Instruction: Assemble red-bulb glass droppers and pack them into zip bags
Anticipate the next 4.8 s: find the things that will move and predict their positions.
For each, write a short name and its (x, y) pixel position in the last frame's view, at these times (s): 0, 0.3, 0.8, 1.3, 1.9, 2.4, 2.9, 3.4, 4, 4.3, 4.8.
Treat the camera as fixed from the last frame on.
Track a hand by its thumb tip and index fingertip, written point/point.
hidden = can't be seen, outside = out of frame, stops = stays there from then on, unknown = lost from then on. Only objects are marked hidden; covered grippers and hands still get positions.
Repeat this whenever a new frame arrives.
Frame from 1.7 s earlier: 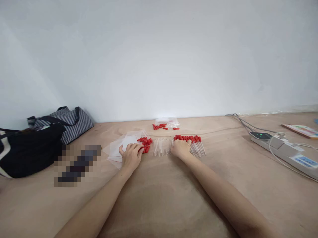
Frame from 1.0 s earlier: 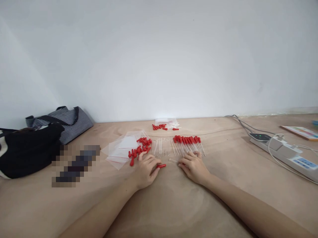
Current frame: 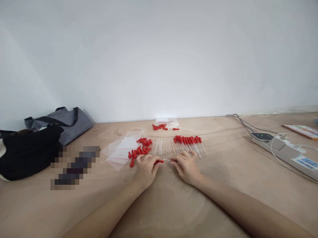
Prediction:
red rubber bulb: (160, 161) (159, 160) (161, 166) (161, 169) (161, 169) (158, 165) (161, 167) (159, 164) (175, 141) stops
glass dropper tube: (169, 161) (168, 159) (168, 165) (169, 168) (168, 168) (168, 165) (168, 167) (168, 164) (178, 149) hidden hidden
left hand: (160, 162)/(161, 163) (159, 161)/(161, 162) (163, 165)/(164, 167) (164, 168)/(165, 170) (165, 168)/(164, 171) (164, 165)/(166, 163) (163, 165)/(166, 166) (163, 164)/(162, 164) (156, 163)/(157, 154) (155, 163)/(156, 159) (151, 159)/(152, 155)
right hand: (173, 162)/(172, 164) (174, 161)/(170, 162) (172, 166)/(168, 166) (172, 167)/(171, 170) (172, 168)/(170, 170) (169, 164)/(170, 171) (174, 168)/(171, 169) (170, 163)/(171, 172) (180, 149)/(179, 148) (178, 144)/(179, 146) (174, 146)/(176, 147)

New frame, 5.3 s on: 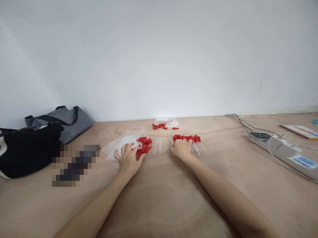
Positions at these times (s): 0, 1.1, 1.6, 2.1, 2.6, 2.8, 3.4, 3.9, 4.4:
left hand: (143, 153)/(141, 150) (143, 149)/(144, 150) (158, 170)/(159, 163) (159, 163)/(162, 163) (160, 162)/(162, 161) (160, 162)/(163, 162) (162, 164)/(163, 165) (165, 168)/(165, 171) (160, 164)/(163, 163)
right hand: (174, 145)/(175, 147) (177, 167)/(181, 169) (179, 163)/(180, 164) (177, 160)/(177, 163) (175, 160)/(177, 161) (174, 160)/(175, 163) (171, 165)/(171, 167) (170, 167)/(170, 172) (169, 168)/(169, 167)

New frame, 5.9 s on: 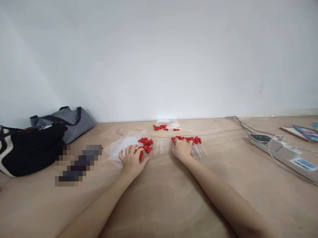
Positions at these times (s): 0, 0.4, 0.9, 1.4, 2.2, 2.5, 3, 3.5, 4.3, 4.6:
red rubber bulb: hidden hidden hidden (133, 168) (156, 167) (162, 164) (162, 163) (162, 166) (162, 169) (160, 165)
glass dropper tube: hidden hidden hidden (180, 149) (175, 158) (174, 161) (169, 162) (168, 165) (167, 168) (169, 165)
left hand: (147, 157)/(144, 151) (147, 138)/(149, 137) (151, 140)/(151, 146) (137, 168)/(129, 169) (155, 169)/(157, 168) (162, 165)/(162, 166) (163, 165)/(164, 164) (164, 166)/(164, 168) (166, 168)/(164, 171) (163, 167)/(162, 166)
right hand: (176, 144)/(176, 145) (174, 145)/(176, 146) (174, 147)/(176, 148) (182, 151)/(181, 152) (181, 160)/(179, 161) (179, 162)/(178, 165) (174, 165)/(172, 166) (174, 165)/(170, 166) (169, 167)/(171, 174) (171, 163)/(171, 169)

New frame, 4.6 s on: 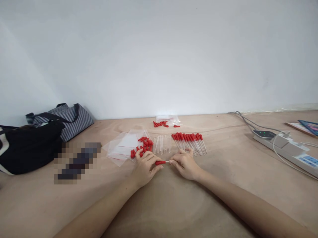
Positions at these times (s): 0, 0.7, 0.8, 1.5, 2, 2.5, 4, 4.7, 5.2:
red rubber bulb: (160, 163) (171, 141) (172, 138) hidden hidden (172, 137) stops
glass dropper tube: (169, 162) (175, 147) hidden hidden hidden (174, 146) stops
red rubber bulb: hidden hidden hidden hidden (154, 160) (156, 165) (158, 162) (160, 167) (162, 170)
glass dropper tube: hidden hidden hidden hidden hidden (174, 164) (167, 163) (168, 167) (169, 169)
left hand: (163, 165)/(162, 163) (151, 157)/(149, 150) (149, 156)/(147, 152) (149, 155)/(148, 155) (156, 161)/(156, 155) (156, 165)/(155, 166) (159, 163)/(160, 164) (161, 167)/(162, 170) (164, 169)/(164, 172)
right hand: (171, 160)/(171, 166) (176, 147)/(176, 146) (175, 143)/(176, 142) (171, 141)/(173, 142) (171, 139)/(172, 141) (182, 163)/(182, 164) (171, 164)/(167, 163) (177, 165)/(170, 167) (173, 168)/(173, 172)

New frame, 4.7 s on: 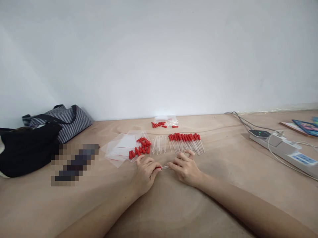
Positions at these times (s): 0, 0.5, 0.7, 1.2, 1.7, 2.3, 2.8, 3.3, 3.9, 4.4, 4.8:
red rubber bulb: (158, 168) (160, 171) (161, 170) (160, 166) (160, 166) (160, 155) (167, 137) stops
glass dropper tube: (166, 167) (167, 169) (167, 169) (168, 166) (167, 166) (169, 160) (167, 146) stops
red rubber bulb: hidden hidden hidden hidden hidden hidden hidden hidden (152, 149) (154, 167) (154, 165)
left hand: (159, 167)/(161, 171) (162, 170)/(162, 173) (162, 170)/(162, 174) (164, 170)/(164, 164) (161, 166)/(163, 167) (157, 163)/(157, 152) (143, 159)/(142, 154) (145, 145)/(148, 143) (151, 151)/(154, 149) (157, 171)/(158, 164) (154, 165)/(157, 165)
right hand: (175, 166)/(169, 167) (172, 169)/(171, 173) (170, 168)/(173, 174) (169, 163)/(171, 173) (170, 167)/(170, 168) (170, 160)/(172, 164) (168, 143)/(169, 143) (172, 142)/(174, 144) (172, 141)/(174, 142) (171, 144)/(171, 145) (177, 151)/(180, 154)

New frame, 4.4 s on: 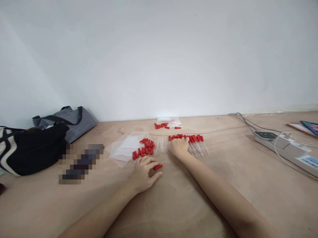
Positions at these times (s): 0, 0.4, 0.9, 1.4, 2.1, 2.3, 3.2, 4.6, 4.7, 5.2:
red rubber bulb: (158, 167) (157, 166) (161, 163) (161, 162) (162, 165) (163, 167) (162, 168) (171, 138) (171, 138) hidden
glass dropper tube: hidden (178, 151) (177, 160) (172, 162) (170, 166) (170, 166) (170, 167) (172, 147) hidden hidden
left hand: (160, 172)/(161, 165) (158, 166)/(160, 166) (161, 164)/(163, 161) (162, 163)/(163, 163) (164, 165)/(165, 167) (165, 167)/(166, 168) (166, 169)/(165, 169) (149, 154)/(146, 151) (149, 153)/(147, 151) (148, 152)/(149, 152)
right hand: (174, 144)/(174, 146) (180, 152)/(183, 155) (179, 165)/(181, 161) (177, 162)/(177, 165) (174, 166)/(173, 168) (175, 167)/(173, 169) (172, 165)/(174, 174) (172, 145)/(172, 146) (170, 144)/(171, 145) (169, 146)/(171, 145)

